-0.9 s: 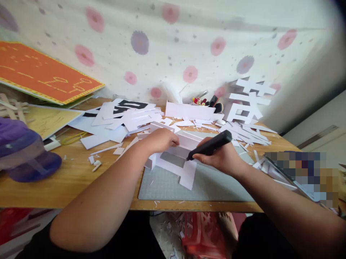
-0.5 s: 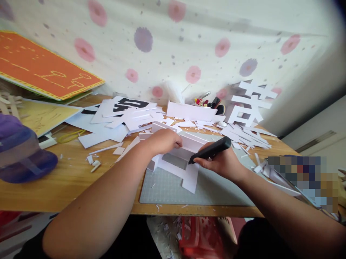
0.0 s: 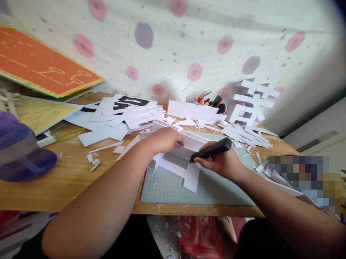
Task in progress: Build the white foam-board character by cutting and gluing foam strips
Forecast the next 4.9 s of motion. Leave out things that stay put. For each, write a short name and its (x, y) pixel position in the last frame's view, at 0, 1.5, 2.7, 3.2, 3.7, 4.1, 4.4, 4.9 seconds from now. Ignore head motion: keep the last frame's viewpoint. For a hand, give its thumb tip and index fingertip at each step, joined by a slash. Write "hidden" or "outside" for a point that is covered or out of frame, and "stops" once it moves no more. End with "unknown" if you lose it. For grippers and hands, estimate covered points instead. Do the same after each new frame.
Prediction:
black utility knife: (212, 150) (215, 162) (215, 165) (266, 137) (236, 149) (283, 159) stops
long white foam strip: (189, 147) (242, 172) (221, 158) (223, 164) (242, 173) (263, 182) (283, 192) (199, 133)
right hand: (195, 159)/(200, 156) (199, 168)/(199, 161) (201, 168)/(200, 164) (245, 138)/(245, 128) (243, 145)/(232, 138) (243, 198)/(225, 160) (263, 211)/(239, 169) (238, 149)/(232, 146)

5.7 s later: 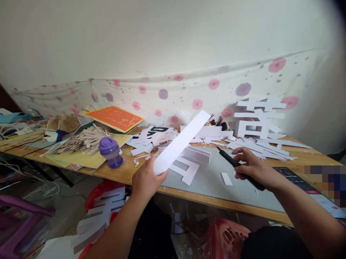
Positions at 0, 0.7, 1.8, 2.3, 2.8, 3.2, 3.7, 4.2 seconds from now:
black utility knife: (240, 168) (206, 171) (202, 176) (206, 194) (224, 162) (227, 163) (229, 165) (232, 166)
long white foam strip: (182, 142) (211, 147) (209, 147) (199, 124) (200, 152) (215, 175) (223, 176) (235, 143)
left hand: (164, 171)/(157, 159) (183, 173)/(180, 158) (181, 169)/(181, 157) (175, 155)/(170, 142) (182, 170)/(177, 159) (196, 188)/(193, 169) (198, 200)/(195, 175) (199, 205)/(196, 178)
right hand: (234, 166)/(230, 156) (208, 178)/(198, 171) (204, 185)/(200, 187) (208, 197)/(202, 197) (230, 161)/(228, 157) (217, 190)/(211, 159) (216, 197)/(206, 168) (224, 150)/(223, 134)

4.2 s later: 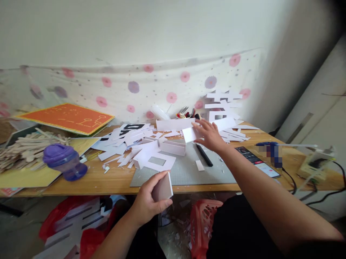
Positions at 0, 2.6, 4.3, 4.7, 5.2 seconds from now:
small white foam rectangle: (163, 188) (170, 134) (175, 146) stops
blue hot glue gun: (269, 147) (297, 124) (201, 138) stops
left hand: (170, 198)/(168, 172) (170, 132)/(169, 129) (174, 143)/(175, 141) (173, 143)/(175, 141) (171, 141)/(173, 138)
right hand: (194, 140)/(192, 125) (294, 131)/(289, 130) (197, 147)/(199, 151) (196, 148)/(199, 152) (194, 150)/(199, 152)

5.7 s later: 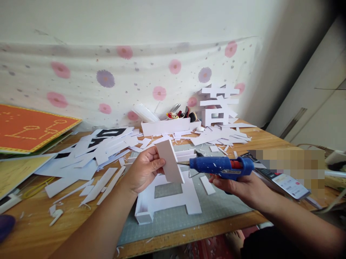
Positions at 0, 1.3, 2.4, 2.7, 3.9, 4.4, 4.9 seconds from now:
small white foam rectangle: (170, 161) (167, 159) (165, 154) (163, 152) (160, 148) (172, 158) (173, 173)
blue hot glue gun: (223, 166) (224, 169) (227, 174) (229, 176) hidden hidden (270, 154)
left hand: (167, 161)/(168, 151) (164, 157)/(165, 147) (162, 153)/(162, 144) (160, 152)/(160, 144) (155, 146)/(152, 135) (165, 156)/(165, 152) (167, 169)/(169, 168)
right hand: (211, 181)/(217, 186) (213, 185)/(219, 189) (217, 190)/(215, 187) (219, 188)/(226, 188) unknown

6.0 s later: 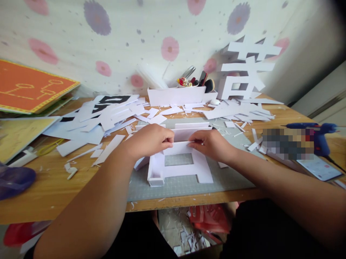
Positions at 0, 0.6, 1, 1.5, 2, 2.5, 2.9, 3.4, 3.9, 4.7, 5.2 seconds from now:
long white foam strip: hidden hidden hidden hidden hidden hidden hidden hidden hidden (230, 107) (222, 111)
left hand: (168, 144)/(167, 149) (169, 144)/(167, 149) (169, 144)/(167, 149) (168, 144)/(167, 148) (168, 145)/(167, 149) (168, 144)/(167, 149) (168, 144)/(167, 149) (168, 144)/(168, 149) (170, 138)/(171, 143) (151, 116)/(151, 121) (152, 117)/(152, 121)
right hand: (190, 143)/(189, 146) (190, 144)/(190, 146) (191, 144)/(191, 147) (191, 144)/(191, 147) (191, 144)/(192, 146) (190, 144)/(192, 147) (190, 144)/(192, 147) (190, 145)/(191, 147) (191, 143)/(190, 145) (244, 111)/(240, 109) (211, 115)/(210, 111)

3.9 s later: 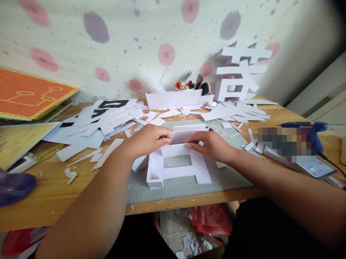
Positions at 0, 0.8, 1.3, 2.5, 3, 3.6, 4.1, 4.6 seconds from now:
black utility knife: (212, 131) (212, 131) (212, 131) (212, 131) (212, 131) (212, 131) (223, 137) (287, 105)
long white foam strip: hidden (226, 109) (219, 112) (204, 160) (204, 164) (204, 162) (206, 160) (206, 165)
left hand: (168, 141)/(170, 145) (150, 120)/(149, 124) (151, 120)/(150, 124) (165, 157)/(166, 160) (167, 160)/(165, 164) (170, 158)/(180, 162) (168, 156)/(185, 161) (171, 164)/(185, 169)
right hand: (189, 145)/(188, 147) (239, 112)/(235, 111) (209, 117)/(208, 113) (200, 158)/(193, 151) (200, 161)/(202, 163) (211, 136)/(208, 135) (224, 135)/(210, 130) (300, 106)/(262, 81)

